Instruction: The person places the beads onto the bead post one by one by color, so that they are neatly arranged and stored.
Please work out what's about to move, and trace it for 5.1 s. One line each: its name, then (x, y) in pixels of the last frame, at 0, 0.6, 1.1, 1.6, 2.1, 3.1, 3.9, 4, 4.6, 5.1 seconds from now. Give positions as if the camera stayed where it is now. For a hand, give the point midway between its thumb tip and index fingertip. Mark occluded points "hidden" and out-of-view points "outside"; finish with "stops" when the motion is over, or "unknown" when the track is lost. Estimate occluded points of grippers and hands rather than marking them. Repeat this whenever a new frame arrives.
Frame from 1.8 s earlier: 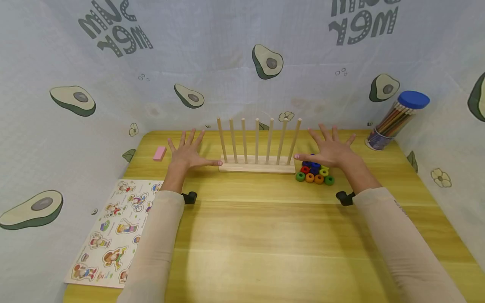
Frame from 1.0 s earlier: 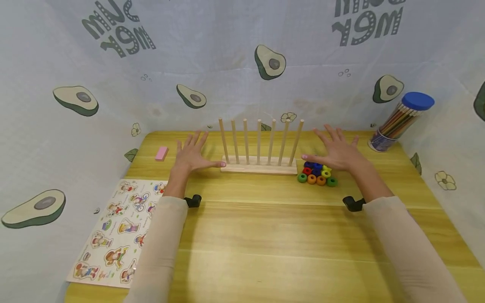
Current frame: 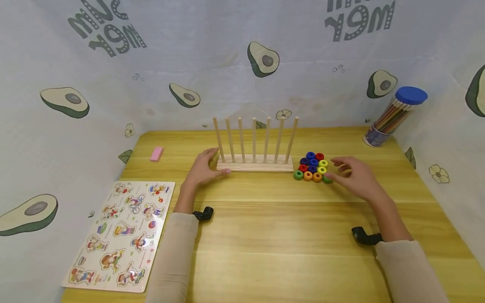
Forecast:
green bead: (327, 178) (328, 178) (329, 176) (315, 158) (267, 126) (215, 115) (223, 160) stops
right hand: (338, 168) (339, 177) (338, 178) (324, 159) (277, 130) (222, 117) (232, 119) (238, 119) (291, 135) (310, 158)

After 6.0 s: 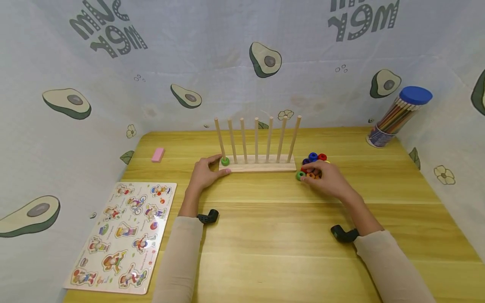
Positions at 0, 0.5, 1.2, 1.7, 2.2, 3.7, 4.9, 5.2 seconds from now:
green bead: (301, 176) (301, 175) (305, 155) (273, 134) (233, 119) (225, 158) stops
right hand: (311, 175) (309, 176) (313, 155) (283, 135) (240, 120) (242, 119) (329, 165) (331, 170)

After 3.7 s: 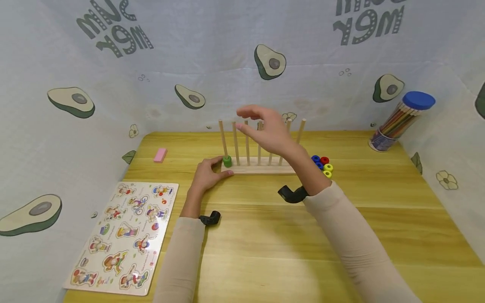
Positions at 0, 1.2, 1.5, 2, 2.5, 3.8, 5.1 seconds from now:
orange bead: (322, 181) (322, 181) (322, 181) (322, 181) (321, 182) (282, 128) (233, 121)
right hand: (246, 119) (332, 167) (333, 173) (335, 180) (332, 185) (292, 131) (241, 121)

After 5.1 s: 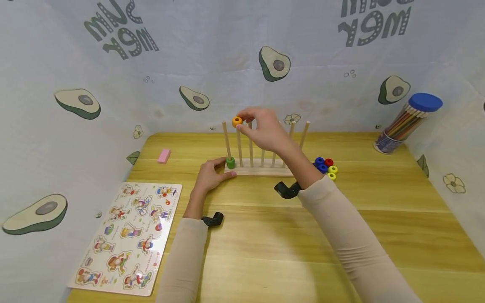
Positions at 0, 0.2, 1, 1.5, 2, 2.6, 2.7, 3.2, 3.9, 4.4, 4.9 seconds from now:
orange bead: (237, 122) (238, 125) (242, 165) stops
orange bead: (316, 182) (316, 182) (316, 182) (316, 182) (316, 182) (316, 182) (316, 182) (314, 182) (320, 174) (322, 155) (292, 130)
right hand: (245, 122) (244, 126) (276, 118) (322, 139) (332, 164) (329, 177) (328, 178) (325, 184) (330, 176) (331, 156) (302, 133)

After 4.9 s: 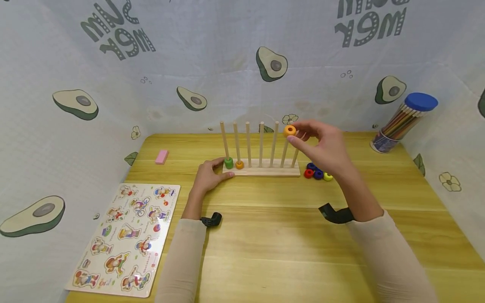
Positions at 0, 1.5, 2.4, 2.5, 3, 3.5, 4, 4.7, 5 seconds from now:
orange bead: (289, 130) (235, 123) (239, 161) stops
right hand: (299, 133) (243, 125) (253, 123) (261, 121) (318, 133) (339, 158) (340, 172) (336, 176) (337, 177)

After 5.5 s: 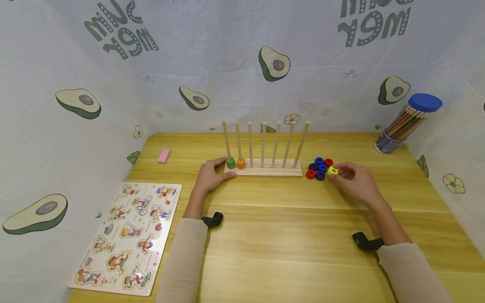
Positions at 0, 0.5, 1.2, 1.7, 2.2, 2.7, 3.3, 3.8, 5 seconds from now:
yellow bead: (333, 171) (333, 157) (295, 126) (265, 118) (251, 119) (250, 122) (251, 165) stops
right hand: (342, 173) (343, 156) (304, 127) (273, 118) (259, 119) (257, 123) (265, 122) (315, 128) (344, 164)

